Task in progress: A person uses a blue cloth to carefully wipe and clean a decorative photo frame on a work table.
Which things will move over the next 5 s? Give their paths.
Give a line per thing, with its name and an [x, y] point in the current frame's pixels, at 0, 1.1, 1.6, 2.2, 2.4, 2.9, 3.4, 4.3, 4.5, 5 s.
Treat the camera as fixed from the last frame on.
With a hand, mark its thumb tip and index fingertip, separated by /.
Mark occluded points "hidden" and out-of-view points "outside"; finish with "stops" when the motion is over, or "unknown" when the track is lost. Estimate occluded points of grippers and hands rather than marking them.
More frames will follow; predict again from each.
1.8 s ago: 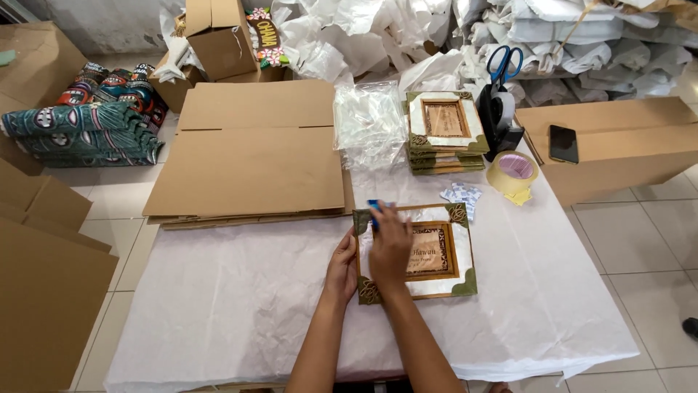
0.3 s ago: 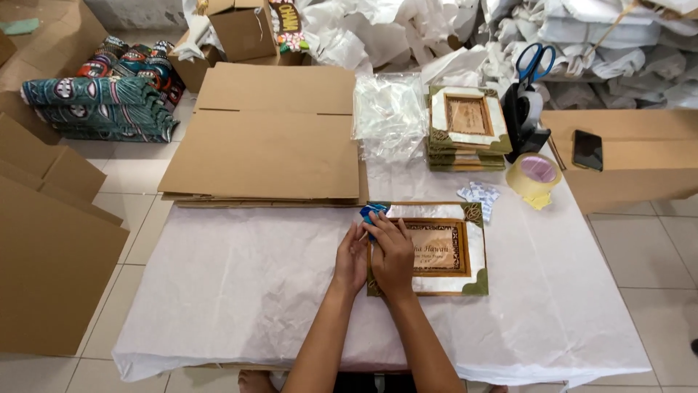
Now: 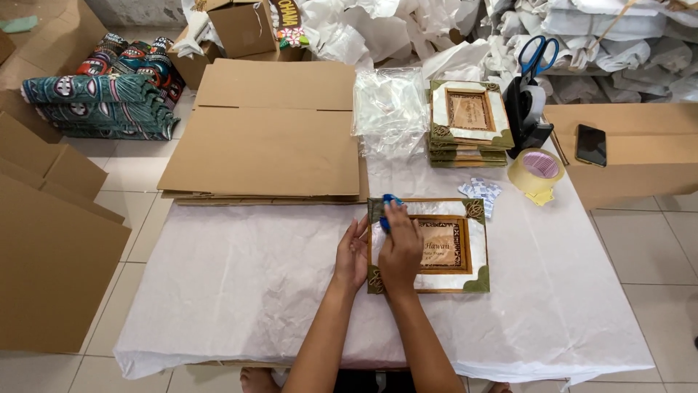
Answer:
left hand: [357, 218]/[372, 211] [354, 222]/[367, 213] [359, 221]/[370, 212] [364, 226]/[367, 214] [369, 228]/[366, 211] stops
right hand: [392, 229]/[383, 205] [383, 232]/[371, 219] [392, 232]/[380, 215] [378, 230]/[368, 216] [375, 231]/[364, 219] [381, 226]/[367, 213] [407, 225]/[392, 204] [389, 225]/[376, 206] [403, 227]/[387, 201] [396, 226]/[380, 197]

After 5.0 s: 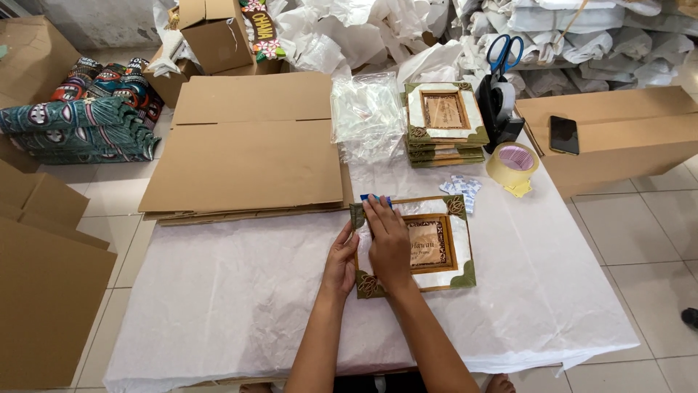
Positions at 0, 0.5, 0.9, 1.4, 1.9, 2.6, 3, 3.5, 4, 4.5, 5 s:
blue cloth: [374, 201] [404, 202] [375, 199] [411, 199] [377, 203] [419, 199] [425, 202] [368, 208] [395, 204] [380, 208] [395, 207]
right hand: [382, 229]/[363, 202] [418, 225]/[405, 195] [391, 226]/[372, 199] [420, 226]/[412, 194] [384, 228]/[370, 201] [427, 230]/[426, 194] [418, 229]/[411, 195] [373, 235]/[351, 215] [391, 234]/[378, 203] [387, 234]/[369, 214] [392, 233]/[380, 209]

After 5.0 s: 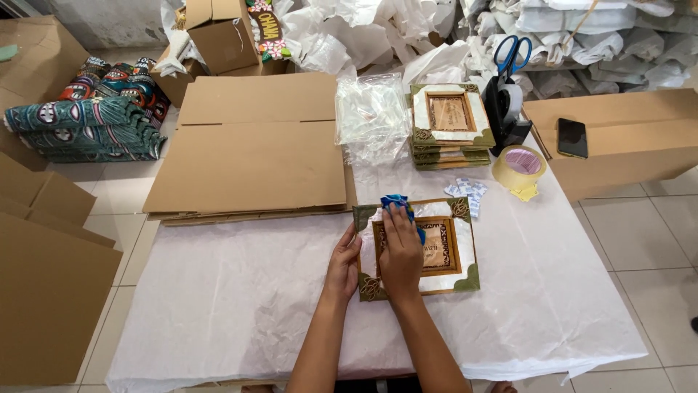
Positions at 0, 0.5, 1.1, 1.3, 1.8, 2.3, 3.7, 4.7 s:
blue cloth: [398, 209] [398, 239] [379, 242] [375, 238] [374, 261] [368, 251] stops
right hand: [395, 235]/[382, 211] [409, 233]/[409, 232] [369, 238]/[372, 230] [361, 255]/[358, 231] [367, 263]/[381, 248] [364, 261]/[364, 243] [377, 254]/[366, 242] [372, 257]/[362, 247]

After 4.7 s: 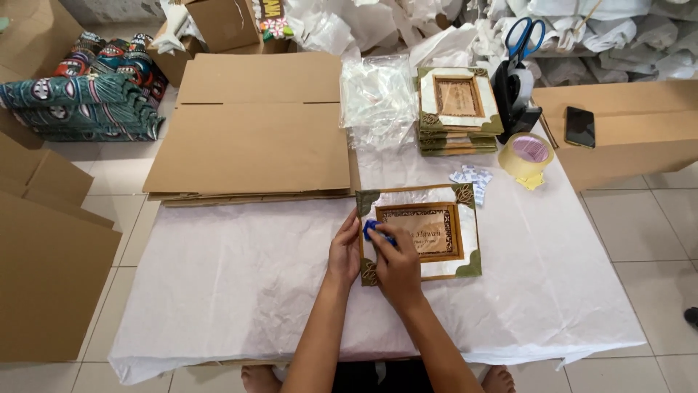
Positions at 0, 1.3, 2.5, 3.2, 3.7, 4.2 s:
blue cloth: [375, 231] [373, 249] [367, 239] [374, 255] [372, 233] [377, 245]
right hand: [376, 242]/[367, 231] [373, 255]/[365, 249] [370, 245]/[359, 237] [376, 262]/[367, 257] [374, 237]/[366, 229] [381, 247]/[371, 243]

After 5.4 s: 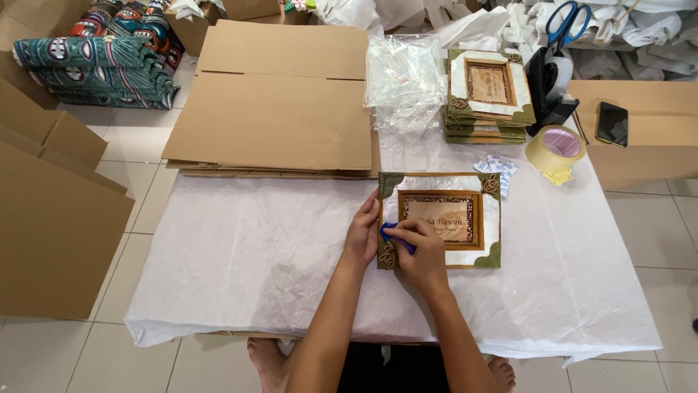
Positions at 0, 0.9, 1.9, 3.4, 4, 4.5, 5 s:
blue cloth: [393, 235] [392, 234] [390, 234] [391, 213] [398, 244] [391, 250] [400, 254]
right hand: [394, 239]/[386, 231] [394, 239]/[385, 232] [391, 239]/[384, 236] [390, 216]/[385, 209] [394, 249]/[391, 237] [393, 260]/[385, 249] [402, 263]/[397, 245]

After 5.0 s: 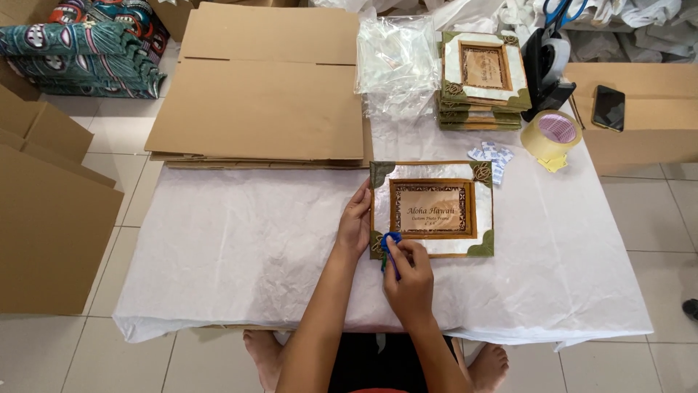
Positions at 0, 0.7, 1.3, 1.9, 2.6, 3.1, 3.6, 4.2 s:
decorative photo frame with green corners: [432, 209] [432, 209] [432, 209] [432, 209] [426, 210] [399, 210] [380, 182] [385, 173]
blue cloth: [390, 245] [384, 246] [388, 249] [409, 270] [438, 298] [453, 269] [441, 208] [455, 239]
left hand: [370, 191]/[374, 176] [371, 192]/[374, 176] [370, 191]/[372, 177] [369, 191]/[373, 177] [380, 220]/[361, 195] [331, 221]/[346, 219] [341, 191]/[347, 199] [353, 181]/[355, 179]
right hand: [393, 254]/[388, 236] [384, 259]/[375, 245] [388, 256]/[381, 242] [413, 255]/[421, 260] [445, 273]/[452, 267] [439, 250]/[445, 237] [444, 210]/[456, 193] [458, 235]/[455, 237]

